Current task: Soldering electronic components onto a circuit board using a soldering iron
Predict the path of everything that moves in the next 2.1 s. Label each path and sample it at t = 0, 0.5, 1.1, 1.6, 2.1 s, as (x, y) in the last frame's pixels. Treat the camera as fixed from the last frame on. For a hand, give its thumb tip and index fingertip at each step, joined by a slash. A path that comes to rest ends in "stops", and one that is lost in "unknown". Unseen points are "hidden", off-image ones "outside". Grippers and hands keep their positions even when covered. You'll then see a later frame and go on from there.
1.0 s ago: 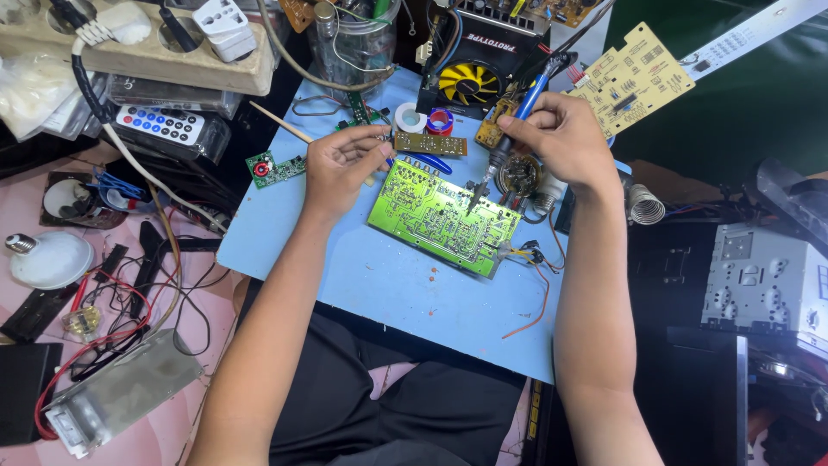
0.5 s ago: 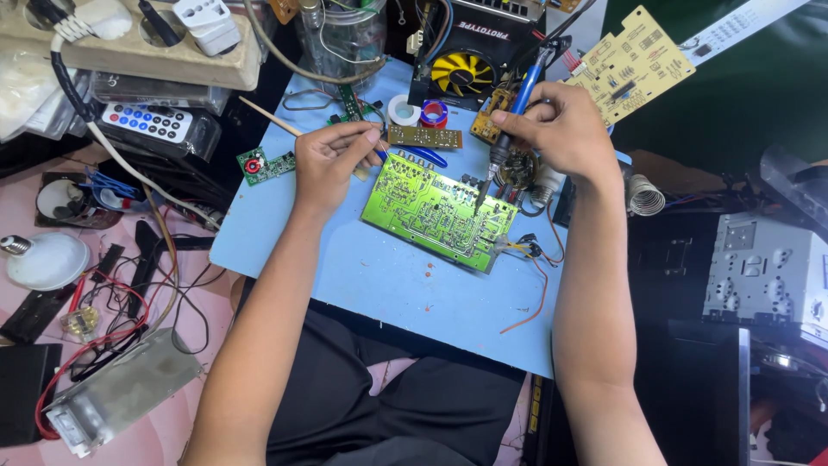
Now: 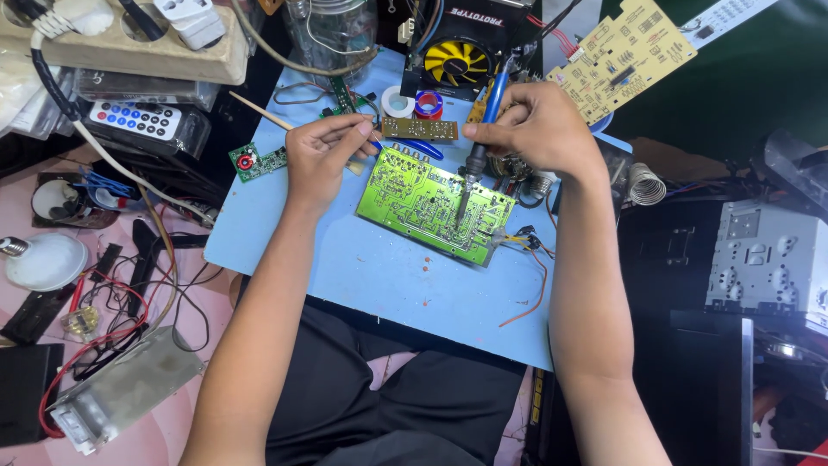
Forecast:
blue-handled soldering iron: (484, 136) (481, 137) (496, 140) (498, 137) (514, 121)
right hand: (464, 133)/(490, 133) (466, 140)/(495, 135) (495, 139)/(492, 123) (498, 135)/(496, 122) (509, 101)/(519, 104)

